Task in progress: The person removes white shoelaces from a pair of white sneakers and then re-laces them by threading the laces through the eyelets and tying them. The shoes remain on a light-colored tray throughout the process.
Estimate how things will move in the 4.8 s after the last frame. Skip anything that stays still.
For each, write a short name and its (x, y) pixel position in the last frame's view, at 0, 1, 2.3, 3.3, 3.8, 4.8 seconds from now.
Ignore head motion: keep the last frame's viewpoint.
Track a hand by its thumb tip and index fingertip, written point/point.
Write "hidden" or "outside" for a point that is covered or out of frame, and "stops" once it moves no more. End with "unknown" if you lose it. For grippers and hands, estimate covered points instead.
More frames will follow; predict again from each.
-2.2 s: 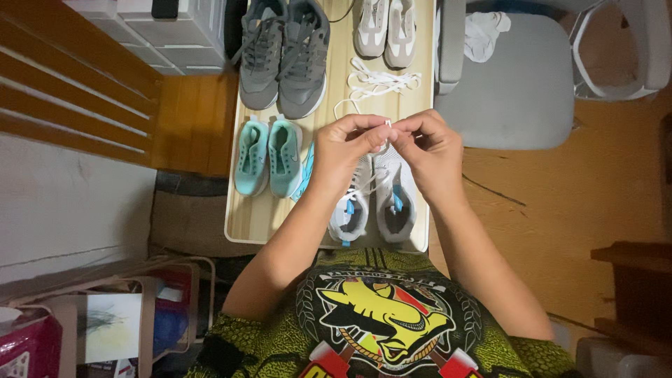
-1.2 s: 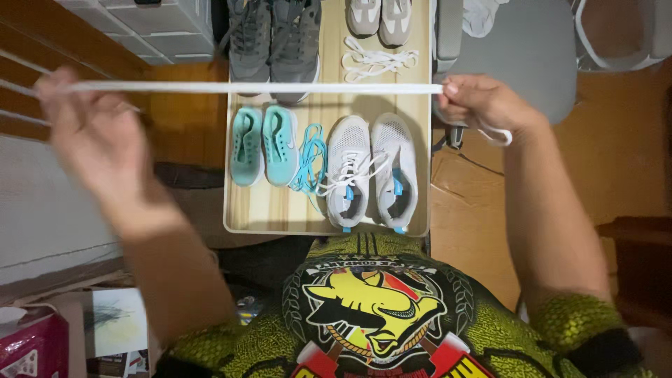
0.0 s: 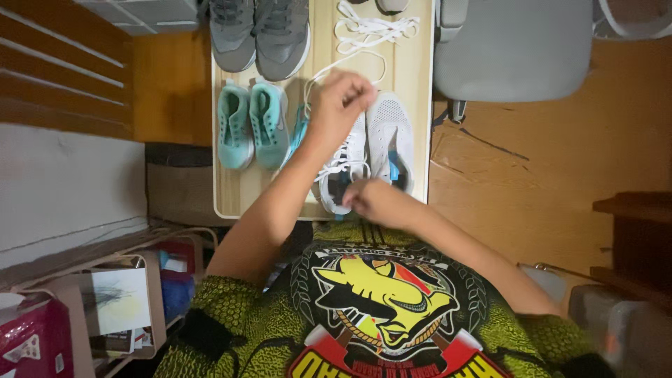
white shoelace: (341, 59) (318, 73) (320, 70) (321, 69) stops
left hand: (371, 97)/(368, 92) (384, 119)/(385, 115) (378, 131)/(370, 132) (373, 132)/(373, 127) (369, 133)/(382, 133) (377, 137)/(378, 131)
right hand: (355, 206)/(347, 198) (398, 115)/(392, 116) (402, 129)/(406, 129) (387, 137)/(401, 126) (405, 136)/(397, 130) (397, 137)/(393, 126)

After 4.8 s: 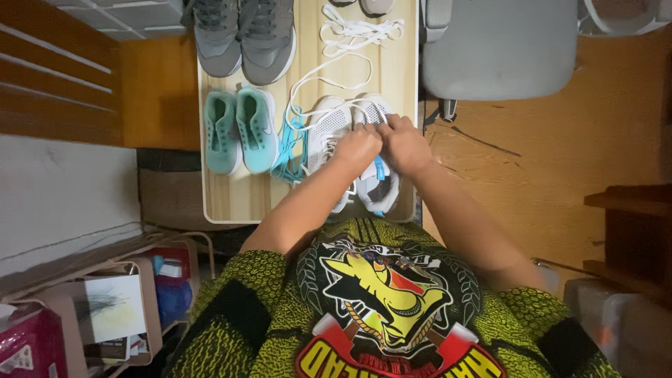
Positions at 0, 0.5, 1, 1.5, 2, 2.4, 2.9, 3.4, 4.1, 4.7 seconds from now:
left hand: (366, 143)/(366, 137) (367, 142)/(365, 137) (358, 135)/(355, 125) (362, 140)/(365, 136) (365, 145)/(364, 141) (363, 142)/(363, 135) (355, 127)/(354, 109) (360, 133)/(369, 117) (352, 143)/(360, 127) (362, 144)/(361, 142)
right hand: (385, 142)/(380, 131) (379, 146)/(376, 138) (375, 148)/(374, 144) (371, 151)/(378, 140) (377, 149)/(377, 133) (377, 146)/(375, 134) (371, 150)/(375, 143) (372, 150)/(375, 144) (373, 150)/(377, 142) (376, 148)/(375, 138)

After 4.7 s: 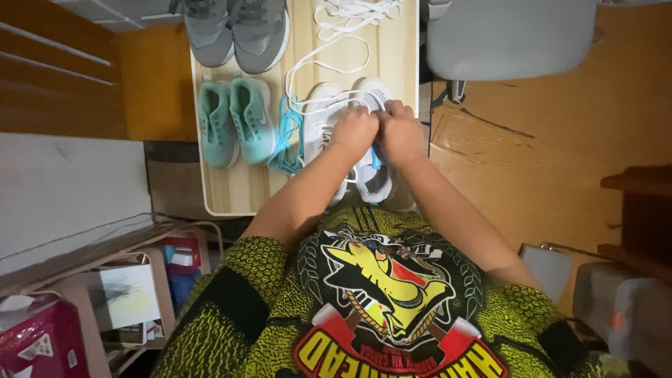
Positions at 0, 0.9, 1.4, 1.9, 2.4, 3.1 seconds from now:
left hand: (364, 124)/(364, 123) (364, 127)/(363, 122) (367, 120)/(363, 114) (371, 104)/(369, 98) (373, 106)/(349, 91) (378, 132)/(373, 125)
right hand: (379, 128)/(377, 117) (378, 131)/(375, 120) (375, 121)/(377, 112) (380, 104)/(383, 103) (381, 102)/(378, 98) (379, 103)/(380, 104)

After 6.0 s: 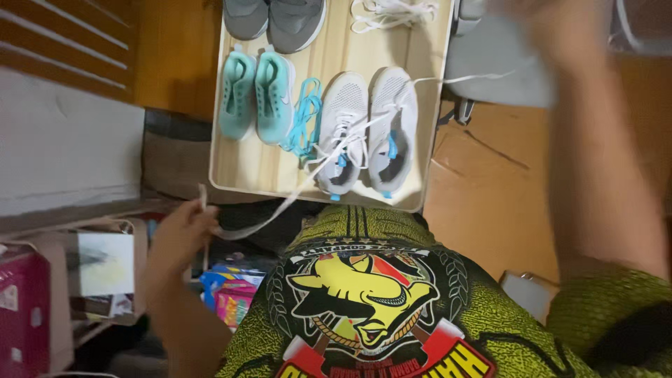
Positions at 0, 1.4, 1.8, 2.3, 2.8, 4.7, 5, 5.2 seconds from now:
white shoelace: (352, 136) (394, 38) (398, 36) (391, 37) (404, 35) hidden hidden (440, 114)
white mesh sneaker: (392, 131) (386, 110) (386, 109) (382, 120) (389, 125) (393, 121) stops
left hand: (210, 208)/(206, 202) (380, 125)/(365, 109) (374, 116)/(368, 102) (374, 120)/(374, 101) (380, 123)/(378, 102) (372, 128)/(371, 103) (389, 130)/(380, 106) (394, 142)/(392, 124)
right hand: (487, 14)/(484, 9) (376, 95)/(371, 98) (377, 98)/(374, 98) (382, 116)/(388, 105) (385, 120)/(390, 110) unknown

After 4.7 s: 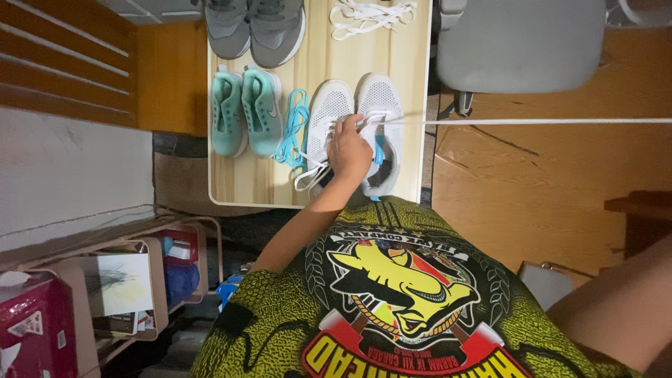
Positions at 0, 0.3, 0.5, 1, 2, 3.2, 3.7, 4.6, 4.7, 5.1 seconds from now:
white shoelace: hidden hidden (424, 126) (404, 120) (394, 126) (300, 133) (274, 141) (365, 111) (401, 124) (391, 104)
white mesh sneaker: (379, 134) (378, 134) (378, 130) (370, 134) (370, 137) (372, 144) (372, 143) (371, 146) (371, 146) (373, 141)
left hand: (361, 142)/(359, 118) (376, 143)/(366, 121) (381, 155)/(379, 138) (385, 155)/(392, 132) (374, 151)/(377, 151) (183, 139)/(193, 130) (138, 162)/(144, 151) (354, 116)/(350, 108) (354, 127)/(351, 121) (367, 165)/(366, 157)

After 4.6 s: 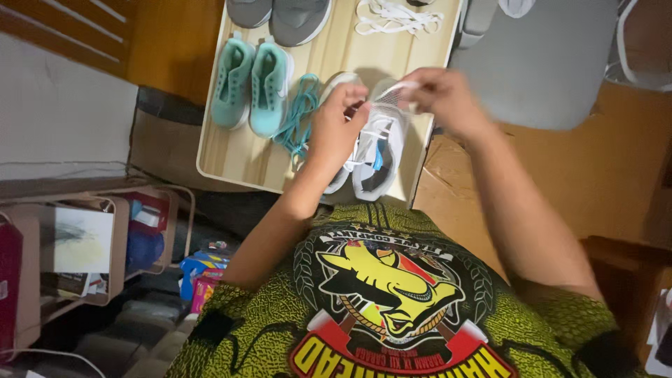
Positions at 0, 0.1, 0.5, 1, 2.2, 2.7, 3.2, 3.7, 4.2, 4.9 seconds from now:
white shoelace: (380, 102) (412, 121) (405, 99) (373, 122) (392, 96) (386, 106) (386, 141) (478, 137) (477, 134) (385, 119)
white mesh sneaker: (380, 141) (380, 141) (381, 133) (381, 138) (380, 136) (381, 135) (379, 135) (381, 136) (381, 136) (376, 127)
left hand: (368, 105)/(365, 96) (365, 117)/(363, 110) (370, 158)/(371, 149) (376, 160)/(370, 152) (365, 151)/(355, 121) (364, 149)/(356, 119) (362, 150)/(354, 119) (363, 150)/(354, 120) (365, 153)/(363, 133) (383, 151)/(383, 144)
right hand: (407, 89)/(398, 87) (445, 69)/(434, 67) (419, 65)/(417, 65) (376, 134)/(372, 134) (385, 149)/(381, 137) (381, 149)/(379, 143) (446, 160)/(442, 158) (616, 151)/(606, 157) (604, 145)/(599, 149) (392, 153)/(391, 145)

